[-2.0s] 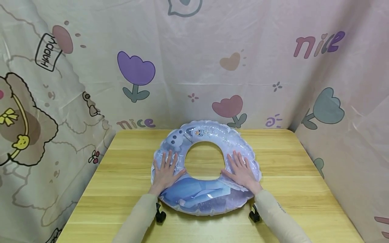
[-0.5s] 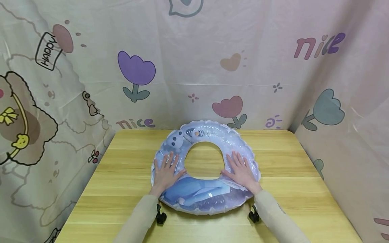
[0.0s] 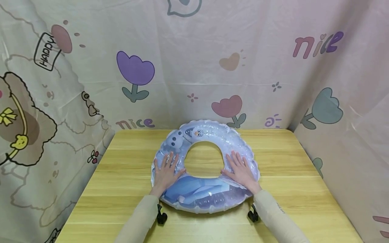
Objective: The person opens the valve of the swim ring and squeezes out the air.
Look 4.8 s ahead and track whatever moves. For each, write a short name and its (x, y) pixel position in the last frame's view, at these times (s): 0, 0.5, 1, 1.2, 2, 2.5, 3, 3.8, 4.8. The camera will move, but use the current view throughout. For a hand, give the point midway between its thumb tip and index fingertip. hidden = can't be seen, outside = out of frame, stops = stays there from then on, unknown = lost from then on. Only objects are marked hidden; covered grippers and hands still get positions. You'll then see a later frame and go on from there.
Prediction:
right hand: (222, 164) (221, 164) (221, 164) (221, 164) (218, 170) (221, 176) stops

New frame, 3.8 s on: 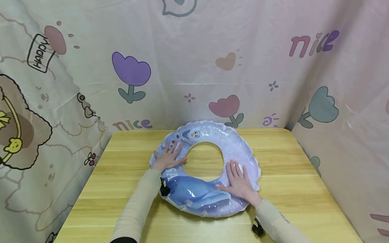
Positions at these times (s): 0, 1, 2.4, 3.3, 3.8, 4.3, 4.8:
left hand: (179, 152) (177, 160) stops

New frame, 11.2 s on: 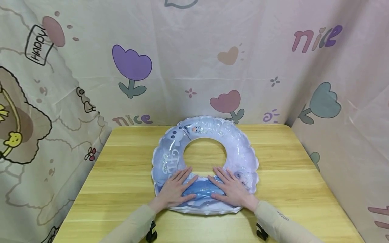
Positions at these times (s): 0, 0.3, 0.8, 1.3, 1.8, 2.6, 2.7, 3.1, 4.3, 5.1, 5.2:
left hand: (192, 188) (191, 187) (179, 167) stops
right hand: (207, 188) (207, 188) (219, 174) (223, 172) stops

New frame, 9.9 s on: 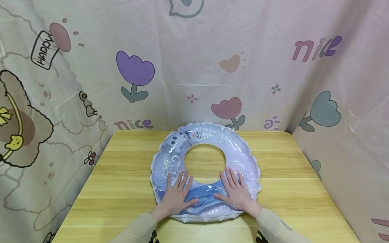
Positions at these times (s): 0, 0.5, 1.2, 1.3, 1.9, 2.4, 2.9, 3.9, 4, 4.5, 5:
blue and lilac inflatable swim ring: (205, 172) (206, 172) (206, 170) (206, 170) (205, 168) (205, 170) (205, 171) (205, 167) (205, 167) (202, 171) (191, 170)
left hand: (191, 190) (190, 187) (186, 189) (185, 189) (170, 186) (171, 184) (172, 176) (174, 172) (177, 172) (195, 204) (168, 200)
right hand: (215, 186) (215, 184) (219, 186) (220, 186) (224, 185) (224, 185) (228, 175) stops

